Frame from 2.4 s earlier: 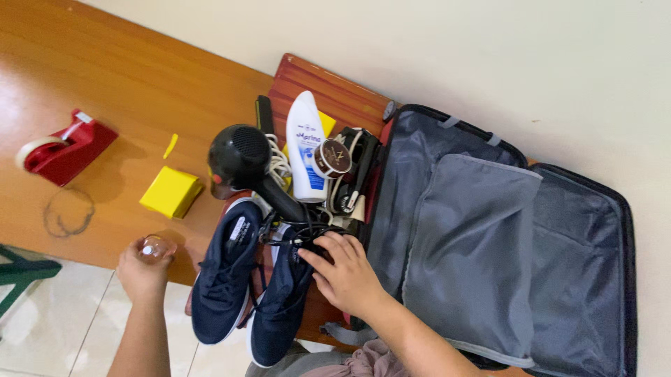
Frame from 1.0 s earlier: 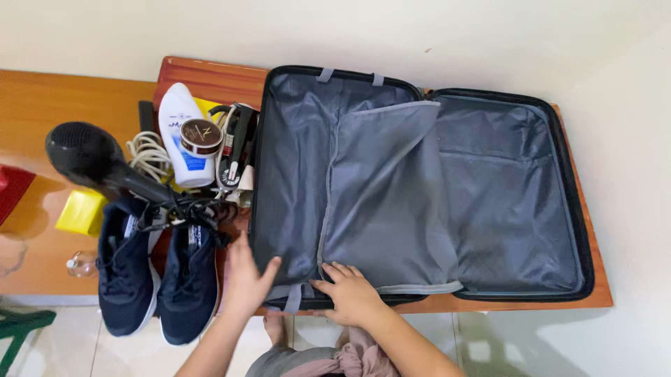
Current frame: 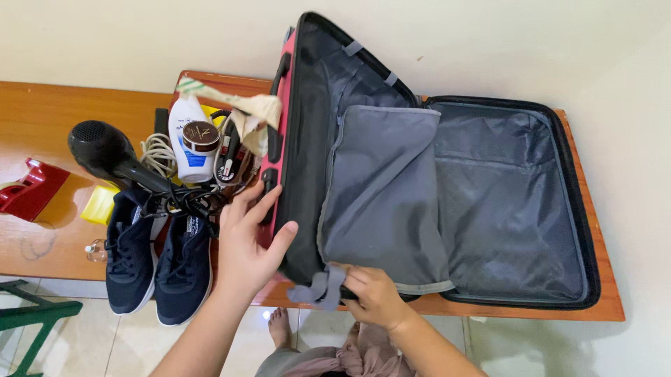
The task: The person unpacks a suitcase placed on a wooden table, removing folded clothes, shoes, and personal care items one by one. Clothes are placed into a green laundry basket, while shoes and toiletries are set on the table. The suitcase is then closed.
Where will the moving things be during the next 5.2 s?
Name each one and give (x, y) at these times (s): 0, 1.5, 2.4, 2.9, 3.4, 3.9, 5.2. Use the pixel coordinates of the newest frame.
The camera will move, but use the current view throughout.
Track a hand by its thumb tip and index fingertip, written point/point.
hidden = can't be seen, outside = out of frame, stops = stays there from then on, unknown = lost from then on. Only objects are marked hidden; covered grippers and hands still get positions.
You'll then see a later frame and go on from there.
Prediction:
pink hard-shell suitcase: (419, 183) (554, 178) (525, 185) (496, 174) (488, 178) (429, 177) (415, 184)
left hand: (292, 227)/(277, 190) (620, 296)/(654, 241) (494, 268)/(500, 221) (463, 212)/(455, 170) (420, 206)/(415, 161) (387, 181)/(372, 141) (360, 199)/(329, 152)
right hand: (344, 298)/(334, 277) (627, 276)/(664, 247) (493, 247)/(510, 221) (534, 213)/(549, 195) (535, 245)/(535, 237) (416, 260)/(429, 255) (453, 193)/(474, 176)

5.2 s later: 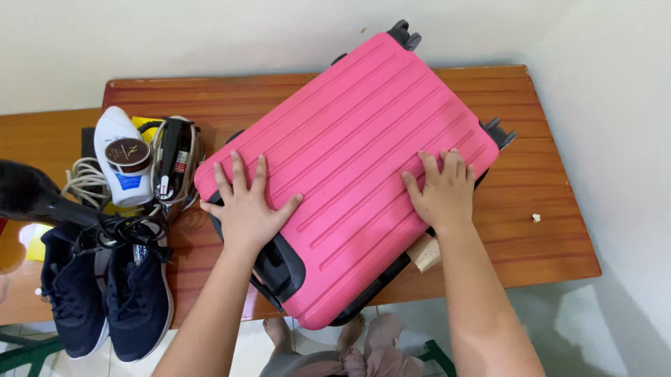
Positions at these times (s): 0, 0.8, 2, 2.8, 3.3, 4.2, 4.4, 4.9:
pink hard-shell suitcase: (346, 178) (380, 184) (361, 166) (360, 170) (362, 172) (364, 174) stops
left hand: (300, 200)/(258, 155) (272, 181)/(235, 164) (361, 176)/(337, 133) (329, 170)/(310, 134) (299, 176)/(275, 140) (298, 177)/(273, 143) (299, 187)/(275, 149) (298, 214)/(277, 176)
right hand: (403, 174)/(424, 152) (429, 190)/(455, 176) (374, 185)/(393, 147) (391, 166)/(412, 139) (428, 159)/(455, 139) (454, 165)/(480, 149) (452, 174)/(479, 155) (457, 221)/(465, 201)

